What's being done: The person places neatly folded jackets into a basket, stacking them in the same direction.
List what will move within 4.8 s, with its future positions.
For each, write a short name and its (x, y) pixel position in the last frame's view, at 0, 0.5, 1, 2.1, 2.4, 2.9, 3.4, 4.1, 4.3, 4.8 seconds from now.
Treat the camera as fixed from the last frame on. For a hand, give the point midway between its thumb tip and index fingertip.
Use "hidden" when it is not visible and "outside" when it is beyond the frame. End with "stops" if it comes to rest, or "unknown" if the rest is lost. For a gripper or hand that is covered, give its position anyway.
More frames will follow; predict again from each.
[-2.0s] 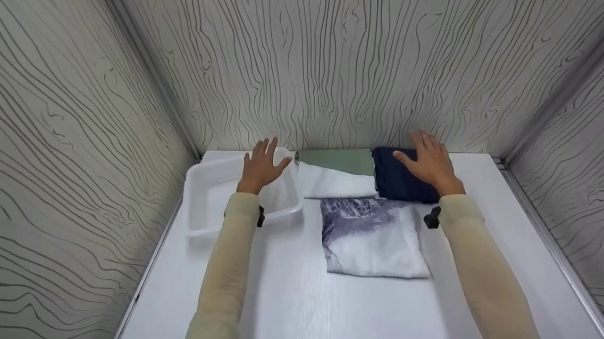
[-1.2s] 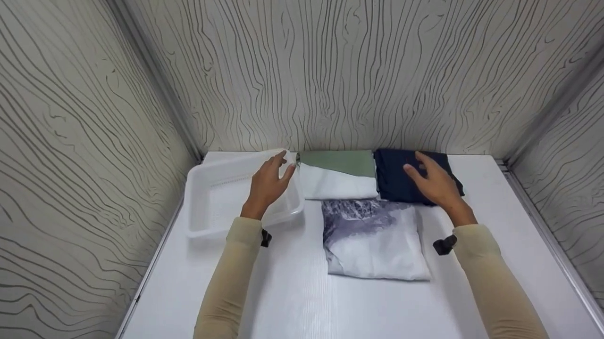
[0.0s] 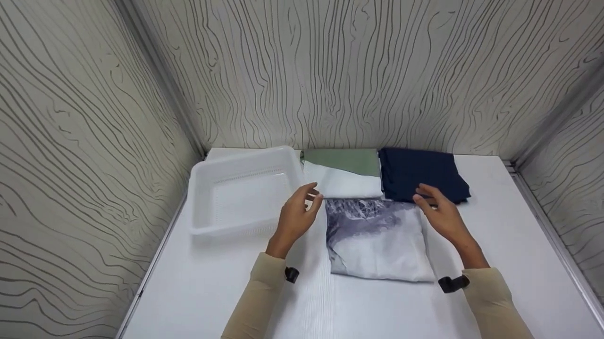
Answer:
folded white jacket with purple print: (377, 239) (377, 239) (377, 239) (376, 243) (374, 245) (375, 243) (369, 243) (368, 237) (369, 231) (366, 216)
left hand: (328, 197) (339, 216) (340, 226) (348, 229) (349, 228) (349, 226) (351, 232) (349, 226) (348, 220) (345, 206)
right hand: (425, 199) (425, 209) (426, 221) (417, 235) (410, 242) (415, 233) (400, 236) (401, 232) (403, 226) (401, 209)

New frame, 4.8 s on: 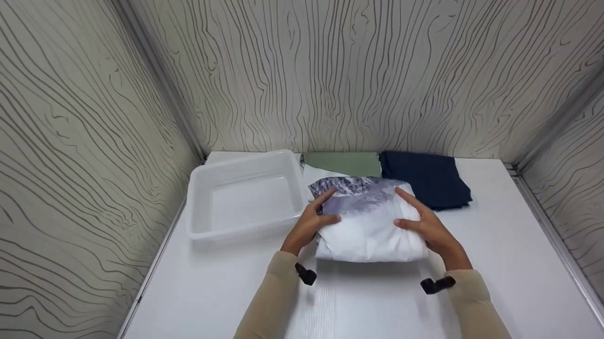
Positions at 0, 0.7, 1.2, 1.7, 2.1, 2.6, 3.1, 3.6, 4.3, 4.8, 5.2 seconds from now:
folded white jacket with purple print: (366, 220) (353, 203) (338, 196) (326, 191) (316, 190) (304, 189) (291, 188) (280, 187) (269, 186) (264, 184) (259, 183)
left hand: (345, 211) (332, 194) (316, 189) (303, 186) (293, 186) (282, 185) (270, 184) (259, 184) (248, 186) (242, 183) (238, 182)
right hand: (402, 213) (388, 197) (372, 188) (360, 183) (350, 181) (338, 179) (325, 176) (314, 175) (303, 175) (297, 173) (293, 173)

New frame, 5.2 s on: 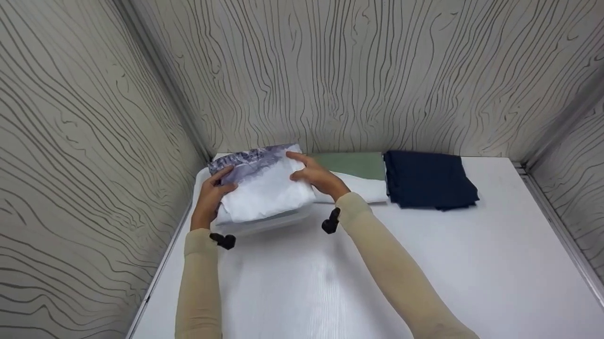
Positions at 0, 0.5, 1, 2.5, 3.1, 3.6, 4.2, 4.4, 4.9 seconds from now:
folded white jacket with purple print: (262, 184) (260, 185) (258, 189) (255, 197) stops
left hand: (242, 184) (241, 186) (241, 192) (234, 210) (246, 195) (281, 184) (321, 181) (327, 181) (333, 181)
right hand: (296, 174) (295, 178) (294, 182) (298, 189) (316, 181) (345, 179) (373, 179) (381, 181) (389, 186)

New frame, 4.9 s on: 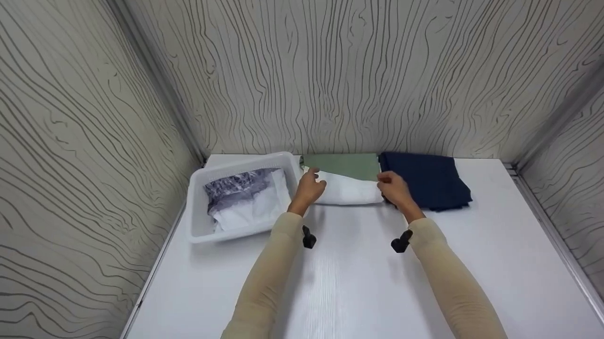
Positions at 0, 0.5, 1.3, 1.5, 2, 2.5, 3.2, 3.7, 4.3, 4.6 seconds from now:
folded green and white jacket: (341, 179) (341, 179) (342, 180) (343, 181) (343, 188) (345, 201) (348, 210) (348, 212) (351, 225) (351, 226)
left hand: (329, 182) (331, 185) (337, 200) (337, 204) (338, 217) (338, 236) (329, 238) (322, 227) stops
right hand: (385, 187) (384, 191) (383, 198) (384, 200) (387, 208) (391, 222) (399, 220) (391, 217) (390, 222) (386, 225)

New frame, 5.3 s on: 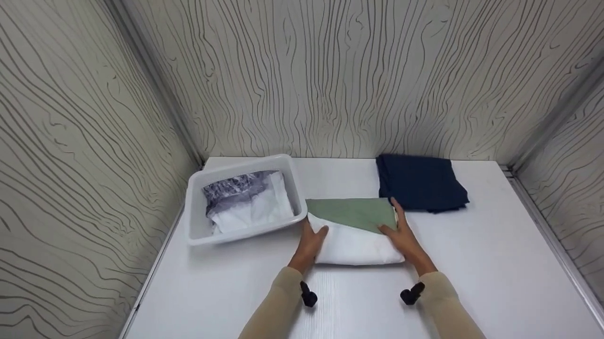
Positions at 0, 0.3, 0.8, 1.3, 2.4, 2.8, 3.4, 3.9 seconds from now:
folded green and white jacket: (354, 231) (354, 232) (355, 232) (360, 224) (358, 204) (345, 197) (319, 193) (299, 192)
left hand: (324, 225) (336, 227) (338, 232) (341, 223) (339, 202) (326, 196) (300, 192) (280, 192)
right hand: (392, 219) (384, 226) (386, 229) (391, 222) (395, 202) (382, 194) (354, 186) (334, 183)

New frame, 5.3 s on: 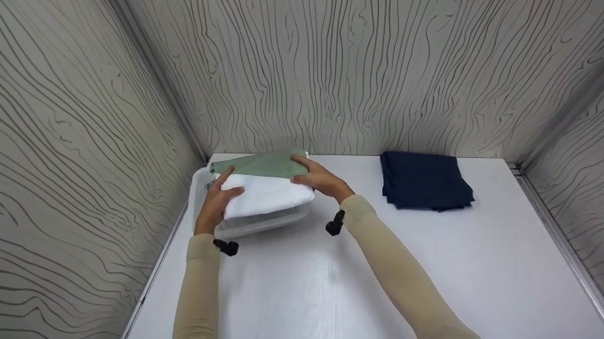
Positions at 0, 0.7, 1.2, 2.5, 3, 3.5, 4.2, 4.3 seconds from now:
folded green and white jacket: (263, 183) (260, 185) (256, 187) (252, 197) stops
left hand: (246, 185) (243, 188) (239, 193) (229, 208) (230, 198) (255, 186) (306, 182) (314, 182)
right hand: (298, 176) (295, 179) (292, 182) (294, 196) (301, 192) (321, 184) (370, 179) (378, 180)

